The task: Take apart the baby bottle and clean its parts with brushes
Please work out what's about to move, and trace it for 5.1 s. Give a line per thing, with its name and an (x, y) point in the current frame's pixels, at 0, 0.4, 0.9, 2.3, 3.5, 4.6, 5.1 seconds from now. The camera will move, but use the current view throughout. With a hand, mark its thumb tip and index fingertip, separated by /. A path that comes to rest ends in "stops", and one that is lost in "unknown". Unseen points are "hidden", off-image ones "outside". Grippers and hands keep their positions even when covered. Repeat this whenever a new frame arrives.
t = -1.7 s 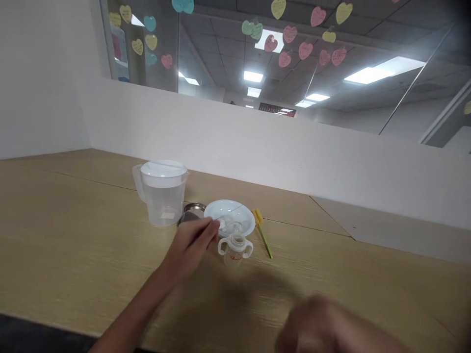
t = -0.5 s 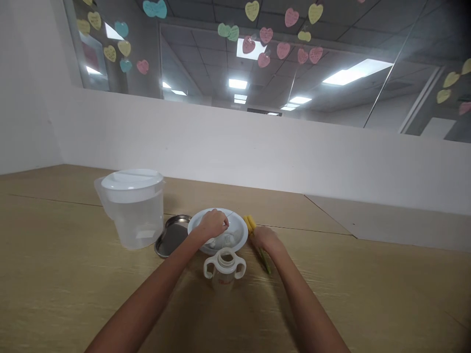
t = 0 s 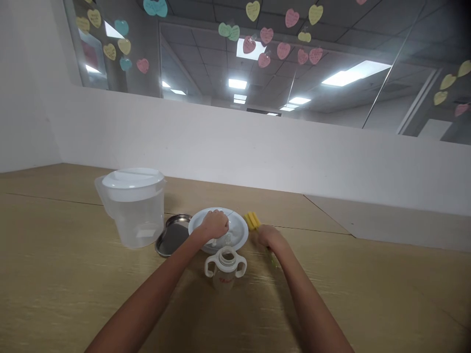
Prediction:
yellow sponge brush with green handle: (260, 231) (263, 221) (242, 217) (239, 206) (247, 210) stops
thin bottle straw with white weight ball: (225, 233) (227, 215) (212, 193) (181, 208) (170, 218) (176, 231) (165, 235)
clear plastic bottle cap: (232, 235) (232, 235) (232, 235) (232, 235) (232, 235) (232, 235) (226, 224)
left hand: (225, 225)/(225, 229) (221, 216)/(223, 218) (217, 190)/(217, 199) (215, 184)/(218, 195) (185, 206)/(186, 205) (187, 218)/(185, 220) unknown

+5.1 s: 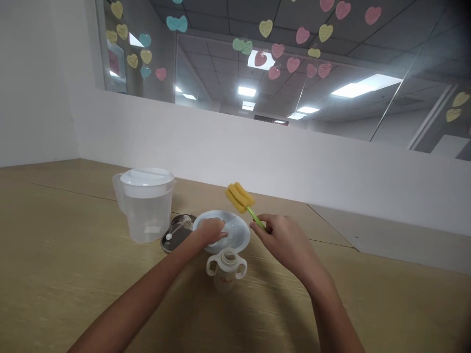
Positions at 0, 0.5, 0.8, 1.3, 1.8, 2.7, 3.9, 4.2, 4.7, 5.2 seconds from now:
yellow sponge brush with green handle: (251, 213) (254, 210) (257, 214) (241, 217) (238, 214) (247, 211) (246, 212) (246, 212) (252, 214) (250, 215)
clear plastic bottle cap: (226, 225) (226, 215) (221, 189) hidden hidden (182, 234) (184, 233) (184, 233) (184, 233) hidden
clear silicone bottle nipple: (223, 243) (223, 243) (223, 243) (223, 243) (223, 243) (223, 243) (223, 243) (228, 238) (230, 200) (233, 199)
right hand: (256, 224)/(266, 239) (258, 223)/(268, 237) (260, 225)/(268, 238) (245, 227)/(253, 240) (244, 224)/(247, 231) (253, 222)/(257, 235) (252, 221)/(259, 237) (252, 222)/(259, 237) (259, 222)/(264, 234) (252, 222)/(260, 240)

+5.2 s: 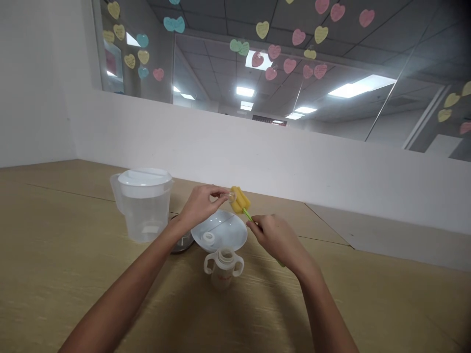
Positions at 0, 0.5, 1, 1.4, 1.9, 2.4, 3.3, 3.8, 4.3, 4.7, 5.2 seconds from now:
yellow sponge brush with green handle: (247, 214) (242, 223) (247, 218) (249, 216) (248, 219) (247, 220) (254, 213) (254, 212) (253, 211) (254, 208) (256, 207)
clear silicone bottle nipple: (228, 197) (225, 205) (235, 203) (237, 204) (235, 204) (233, 206) (241, 203) (239, 203) (235, 202) stops
left hand: (229, 196)/(232, 195) (228, 194)/(213, 209) (233, 204)/(234, 202) (232, 207)/(238, 204) (234, 200)/(221, 208) (234, 200)/(221, 210) (238, 203)/(233, 203) (236, 196)/(219, 213) (233, 191)/(223, 213) (236, 193)/(224, 211) (238, 201)/(233, 194)
right hand: (249, 221)/(256, 238) (247, 229)/(253, 241) (254, 226)/(259, 239) (254, 225)/(261, 240) (254, 227)/(261, 242) (253, 227)/(262, 242) (260, 222)/(267, 238) (260, 221)/(267, 238) (260, 221)/(266, 234) (260, 219)/(265, 232) (260, 217)/(266, 234)

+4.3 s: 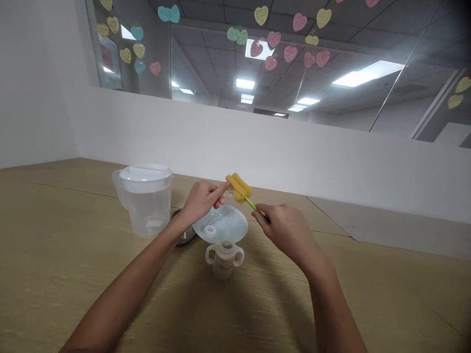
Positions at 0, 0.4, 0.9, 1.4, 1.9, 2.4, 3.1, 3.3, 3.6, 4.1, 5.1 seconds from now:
yellow sponge brush with green handle: (250, 203) (252, 200) (253, 200) (260, 196) (252, 202) (253, 202) (252, 202) (252, 202) (252, 199) (252, 200) (247, 203)
clear silicone bottle nipple: (228, 192) (229, 192) (225, 190) (225, 186) (226, 191) (229, 188) (230, 187) (228, 185) (220, 183) (225, 180) (236, 193)
left hand: (230, 184)/(222, 206) (233, 186)/(223, 204) (235, 194)/(231, 188) (236, 190)/(230, 185) (235, 194)/(231, 189) (225, 189)/(233, 194) (223, 190)/(235, 192) (228, 190)/(232, 185) (229, 187)/(226, 181) (227, 177)/(226, 190) (237, 196)/(242, 189)
right hand: (257, 213)/(263, 225) (258, 211)/(263, 224) (257, 209)/(263, 226) (265, 208)/(269, 221) (257, 211)/(262, 228) (257, 212)/(268, 232) (257, 213)/(269, 232) (256, 212)/(269, 230) stops

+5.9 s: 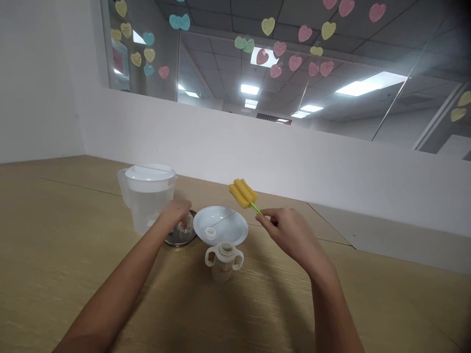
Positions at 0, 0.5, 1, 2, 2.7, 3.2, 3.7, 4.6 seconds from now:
yellow sponge brush with green handle: (254, 207) (253, 207) (253, 208) (252, 214) (244, 218) (275, 218) (272, 220) (270, 220)
clear silicone bottle nipple: (183, 219) hidden hidden (180, 237) (180, 237) (180, 237) hidden hidden
white bottle collar ring: (210, 232) (210, 232) (210, 232) (227, 190) (229, 206) (186, 214) (184, 221) (180, 235)
right hand: (259, 216)/(269, 235) (259, 217)/(265, 233) (260, 217)/(261, 230) (257, 226)/(271, 244) (256, 228)/(264, 245) (283, 227)/(304, 241) (278, 228)/(300, 241) (276, 227)/(296, 240)

